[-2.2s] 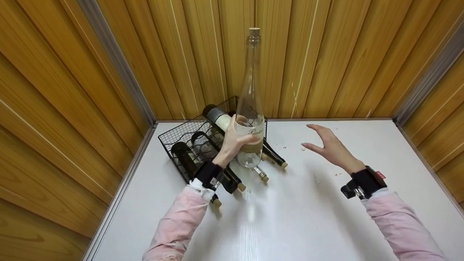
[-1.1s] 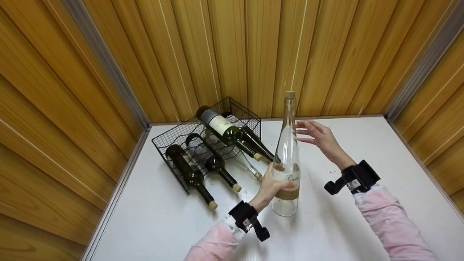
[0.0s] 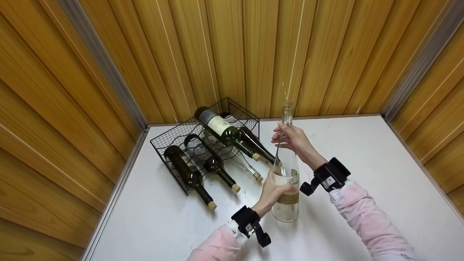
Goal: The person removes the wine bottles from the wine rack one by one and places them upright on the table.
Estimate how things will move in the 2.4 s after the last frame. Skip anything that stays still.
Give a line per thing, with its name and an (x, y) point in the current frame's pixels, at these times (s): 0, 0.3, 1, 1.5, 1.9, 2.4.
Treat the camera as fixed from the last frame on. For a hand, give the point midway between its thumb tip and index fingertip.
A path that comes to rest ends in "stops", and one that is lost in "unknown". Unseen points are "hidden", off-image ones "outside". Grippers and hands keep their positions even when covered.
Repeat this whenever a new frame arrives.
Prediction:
clear glass bottle with gold label: (286, 168) (287, 168) (292, 166) (313, 147) (320, 138) (320, 128)
left hand: (293, 182) (294, 183) (295, 178) (290, 181) (285, 184) (284, 189)
right hand: (281, 130) (286, 132) (291, 132) (313, 114) (322, 107) (328, 103)

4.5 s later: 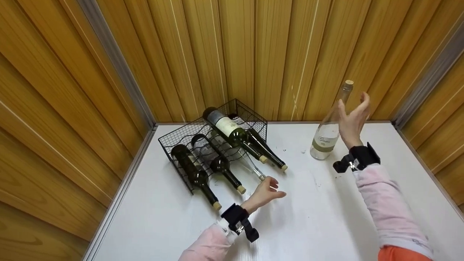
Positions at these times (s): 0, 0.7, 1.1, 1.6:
left hand: (285, 192) (286, 191) (267, 163) (227, 131)
right hand: (356, 100) (284, 146) (277, 163) (276, 165)

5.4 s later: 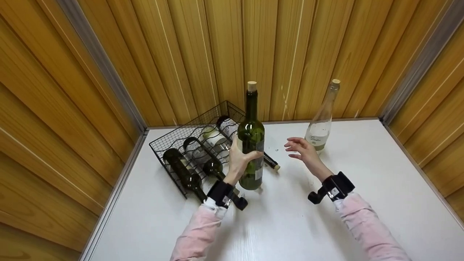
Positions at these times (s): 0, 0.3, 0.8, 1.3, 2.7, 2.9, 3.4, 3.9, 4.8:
green wine bottle with grey and cream label: (251, 144) (253, 149) (261, 160) (274, 168) (309, 159) (316, 154) (326, 148) stops
left hand: (257, 145) (260, 150) (269, 161) (281, 170) (282, 174) (279, 175) stops
right hand: (293, 143) (292, 141) (286, 137) (278, 128) (308, 128) (319, 124) (335, 119) stops

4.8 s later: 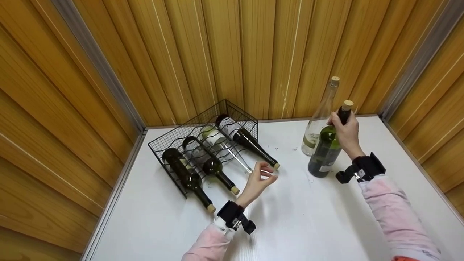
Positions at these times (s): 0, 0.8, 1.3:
left hand: (277, 173) (268, 159) (222, 134)
right hand: (337, 116) (323, 109) (278, 139)

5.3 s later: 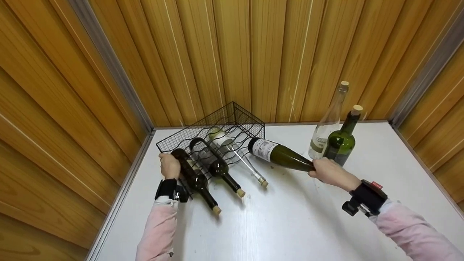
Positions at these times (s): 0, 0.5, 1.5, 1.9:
tapered olive wine bottle with white label: (281, 156) (290, 155) (297, 155) (295, 156)
left hand: (171, 161) (171, 161) (172, 159) (218, 141)
right hand: (317, 175) (327, 162) (333, 149) (332, 148)

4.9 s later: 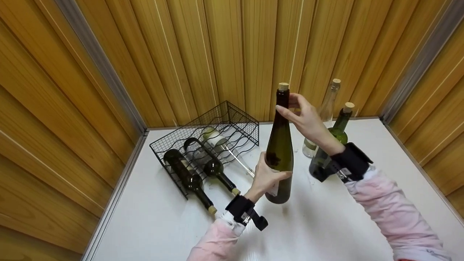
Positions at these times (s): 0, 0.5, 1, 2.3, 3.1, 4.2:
tapered olive wine bottle with white label: (280, 150) (282, 155) (283, 157) (294, 132) (296, 128) (296, 126)
left hand: (287, 165) (288, 170) (290, 172) (271, 174) stops
right hand: (286, 104) (277, 114) (279, 118) (299, 100) (304, 98) (304, 90)

